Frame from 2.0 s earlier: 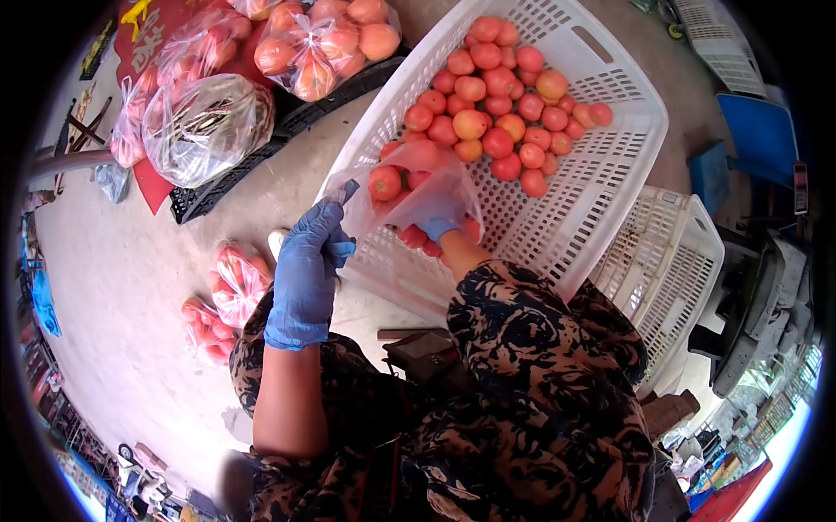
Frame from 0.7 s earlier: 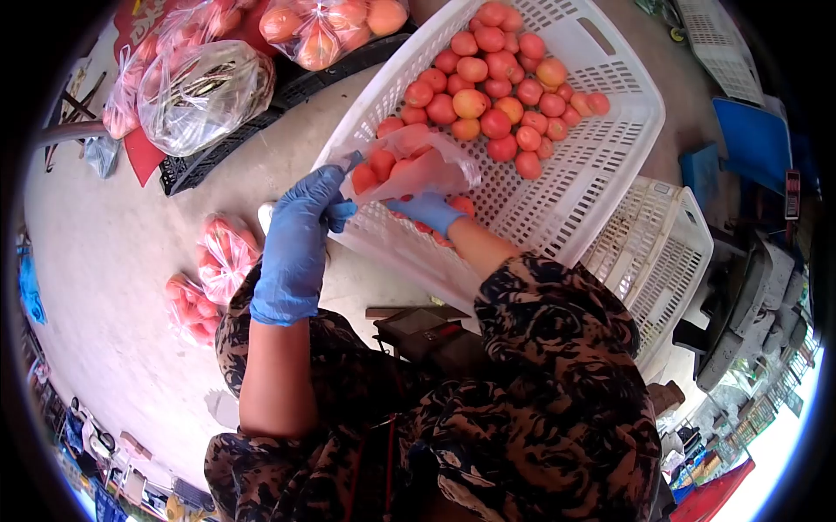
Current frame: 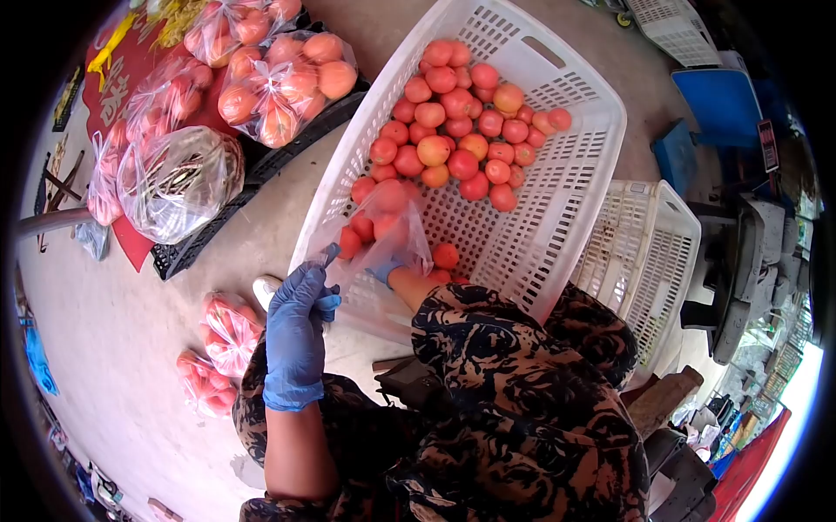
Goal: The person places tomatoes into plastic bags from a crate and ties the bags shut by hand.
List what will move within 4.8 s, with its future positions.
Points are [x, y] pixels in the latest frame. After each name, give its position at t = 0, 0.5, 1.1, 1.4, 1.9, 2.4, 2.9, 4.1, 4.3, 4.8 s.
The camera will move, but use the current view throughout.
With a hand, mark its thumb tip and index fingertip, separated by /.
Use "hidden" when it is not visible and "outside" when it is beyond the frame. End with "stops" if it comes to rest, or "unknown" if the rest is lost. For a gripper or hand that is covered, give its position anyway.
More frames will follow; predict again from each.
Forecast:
clear plastic bag of tomatoes: [385, 232] [382, 256] [391, 254] [389, 246] [396, 253] [393, 248] [399, 248] [384, 247] [381, 245] [391, 233]
large red tomato: hidden [436, 265] [365, 240] [365, 240] [365, 240] [365, 240] [365, 240] hidden hidden hidden
red tomato: hidden hidden [434, 293] [432, 283] [456, 291] [371, 260] stops
red tomato: hidden hidden [414, 277] [414, 277] [414, 277] [414, 277] [414, 277] [420, 256] [397, 240] [382, 238]
red tomato: hidden [459, 297] [459, 297] [459, 297] [459, 297] [459, 297] hidden [401, 227] [392, 211] [391, 211]
left hand: [313, 271]/[325, 255] [337, 288]/[341, 266] [331, 289]/[336, 266] [328, 290]/[335, 270] [334, 293]/[337, 269] [333, 292]/[333, 270] [339, 302]/[343, 288] [346, 298]/[349, 275] stops
right hand: [357, 268]/[372, 266] [442, 266]/[409, 256] [435, 267]/[437, 275] [439, 295]/[437, 271] [464, 300]/[441, 289] [398, 242]/[402, 246] [449, 293]/[447, 279] [415, 227]/[393, 226] [404, 213]/[401, 207] [449, 153]/[452, 138]

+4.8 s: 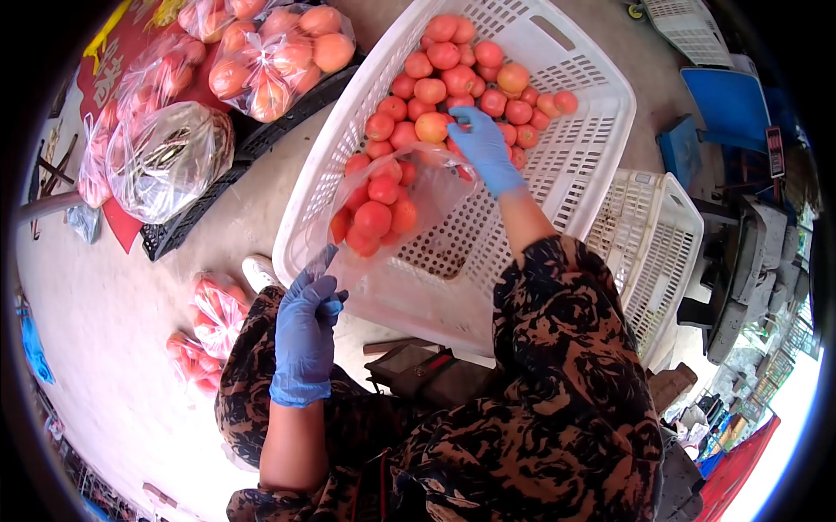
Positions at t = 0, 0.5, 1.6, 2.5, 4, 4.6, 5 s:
clear plastic bag of tomatoes: [383, 209] [381, 195] [389, 202] [376, 191] [391, 246] [467, 307] [462, 279]
large pinkish-red tomato: [405, 136] [405, 136] [433, 171] [356, 206] [351, 252] [432, 295] [433, 262]
large red tomato: hidden hidden hidden [457, 77] [410, 214] [495, 279] [489, 258]
left hand: [329, 282]/[332, 253] [337, 272]/[338, 247] [339, 274]/[338, 245] [334, 259]/[327, 231] [330, 283]/[336, 255] [382, 286]/[394, 280] [388, 275]/[400, 273]
right hand: [449, 127]/[453, 113] [446, 207]/[442, 187] [445, 157]/[413, 167] [441, 86]/[468, 63] [455, 247]/[472, 234] [514, 325]/[534, 318] [524, 306]/[534, 300]

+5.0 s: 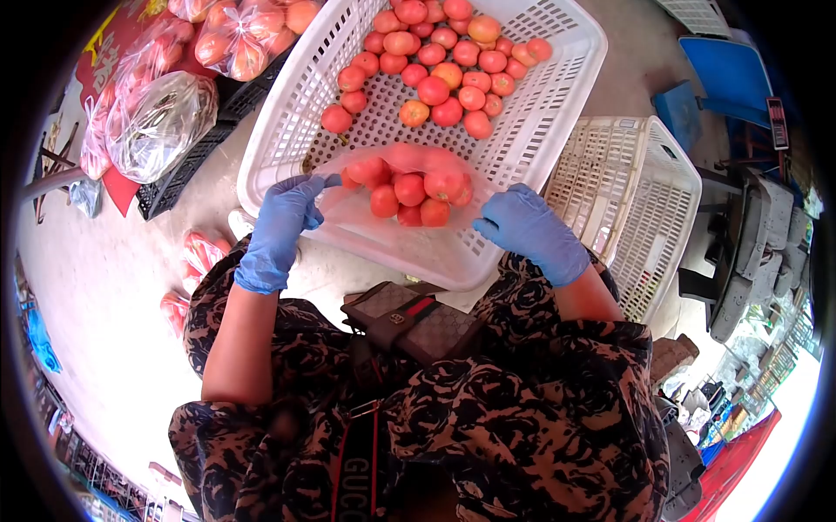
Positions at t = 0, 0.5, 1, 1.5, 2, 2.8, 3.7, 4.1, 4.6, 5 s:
clear plastic bag of tomatoes: [402, 189] [374, 176] [376, 180] [368, 183] [311, 146] [359, 182] [364, 210] [353, 429] outside outside
large pinkish-red tomato: [370, 171] [325, 160] hidden hidden hidden hidden hidden hidden hidden hidden
large red tomato: [445, 183] [407, 165] [415, 186] [413, 190] [413, 189] [413, 187] [398, 203] [450, 349] outside outside
small red tomato: [354, 100] [354, 100] [354, 100] [354, 100] [348, 76] [338, 190] hidden hidden hidden hidden
left hand: [320, 179]/[337, 183] [277, 156]/[289, 174] [304, 171]/[321, 174] [336, 223]/[340, 222] [320, 211]/[327, 206] [282, 189]/[293, 182] [295, 169]/[308, 158] [171, 449]/[166, 362] unknown
right hand: [479, 226]/[493, 222] [426, 236]/[446, 232] [423, 257]/[436, 247] [418, 164]/[414, 155] [347, 99]/[342, 92] [335, 177]/[337, 189] [465, 193]/[454, 200] [581, 383]/[563, 372] unknown

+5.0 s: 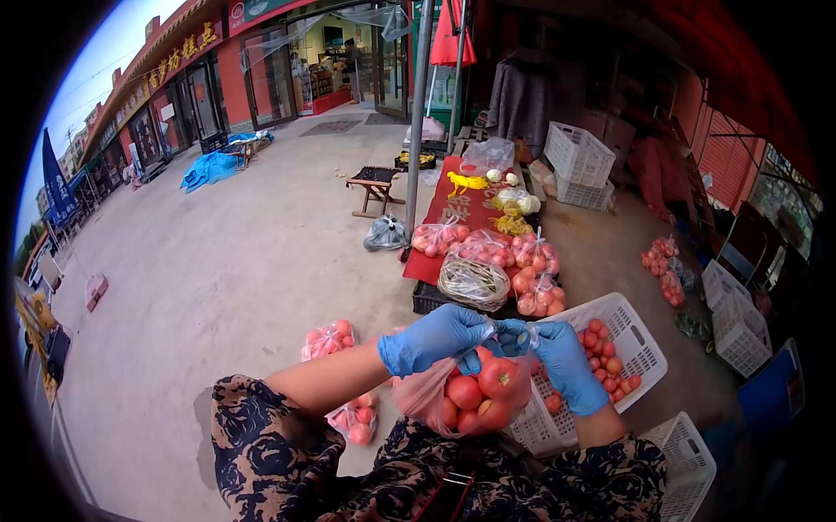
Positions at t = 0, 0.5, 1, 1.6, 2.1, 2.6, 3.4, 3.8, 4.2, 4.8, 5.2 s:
clear plastic bag of tomatoes: [468, 391] [472, 416] [489, 434] [495, 404] [487, 405] [495, 402] [481, 388] [462, 379] [435, 369] [315, 350] [297, 360]
left hand: [493, 327]/[499, 339] [526, 357]/[526, 381] [543, 374]/[552, 378] [505, 364]/[520, 365] [531, 409]/[540, 396] [511, 377]/[512, 379] [530, 392]/[539, 385] [518, 398]/[533, 396] [468, 361]/[473, 378] [265, 339]/[273, 345] [256, 342]/[260, 349]
right hand: [518, 332]/[505, 325] [510, 385]/[500, 384] [526, 392]/[519, 380] [580, 366]/[581, 374] [542, 383]/[519, 389] [561, 382]/[558, 389] [541, 375]/[543, 375] [522, 399]/[527, 397] [544, 401]/[541, 389] [562, 386]/[558, 381] [578, 401]/[575, 400]

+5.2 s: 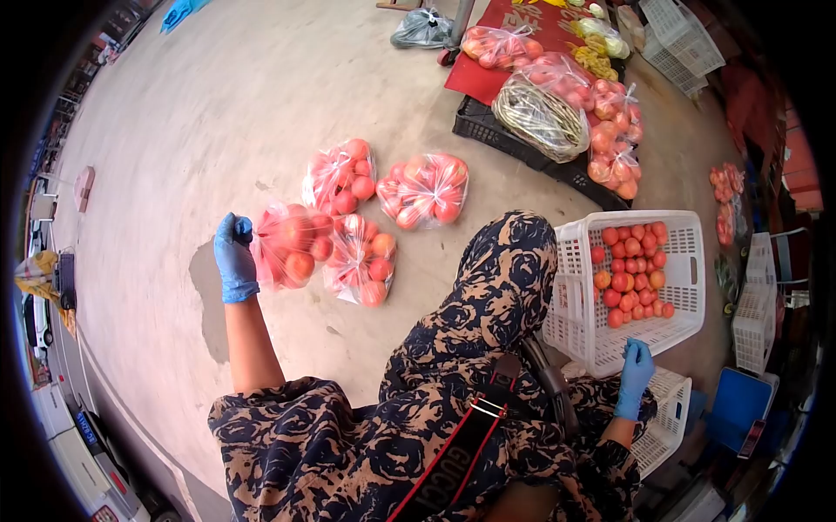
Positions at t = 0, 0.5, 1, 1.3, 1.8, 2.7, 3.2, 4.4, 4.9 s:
clear plastic bag of tomatoes: [290, 245] [389, 126] [421, 119] [418, 121] [411, 120] stops
empty clear plastic bag: hidden hidden hidden hidden hidden [608, 457] [599, 442] stops
left hand: [229, 216]/[236, 227] [342, 84]/[342, 90] [404, 100]/[408, 98] [414, 131]/[415, 126] [428, 183]/[430, 179] [499, 274]/[502, 273] [478, 260]/[485, 261] [484, 263]/[487, 268] [477, 260]/[481, 264]
right hand: [634, 346]/[631, 341] [636, 353]/[635, 351] [644, 346]/[642, 345] [633, 326]/[631, 323] [618, 341]/[617, 342] [609, 476]/[605, 475] [596, 459]/[592, 459] [593, 444]/[584, 455] [591, 440]/[588, 449]

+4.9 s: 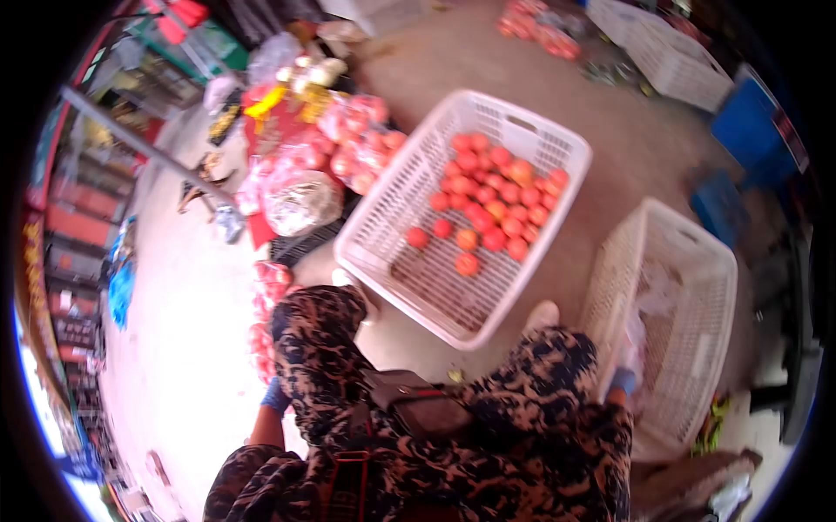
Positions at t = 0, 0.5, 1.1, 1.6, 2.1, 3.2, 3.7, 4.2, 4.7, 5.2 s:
empty clear plastic bag: [632, 346] [625, 347] [632, 357] [605, 311] [247, 344] [291, 385] [280, 359] [252, 376] [265, 362] [305, 385]
left hand: [286, 364]/[299, 361] [296, 358]/[309, 354] [300, 360]/[314, 353] [280, 360]/[275, 352] [227, 383]/[232, 374] [263, 403]/[271, 389] [195, 355]/[204, 351] [197, 364]/[203, 359] [195, 360]/[184, 348] [266, 391]/[263, 378]
right hand: [617, 363]/[626, 372] [632, 360]/[632, 369] [646, 372]/[636, 372] [620, 353]/[633, 339] [276, 426]/[260, 403] [264, 393]/[277, 386] [331, 309]/[328, 285] [229, 398]/[187, 355] [267, 368]/[288, 356] [257, 376]/[265, 374]

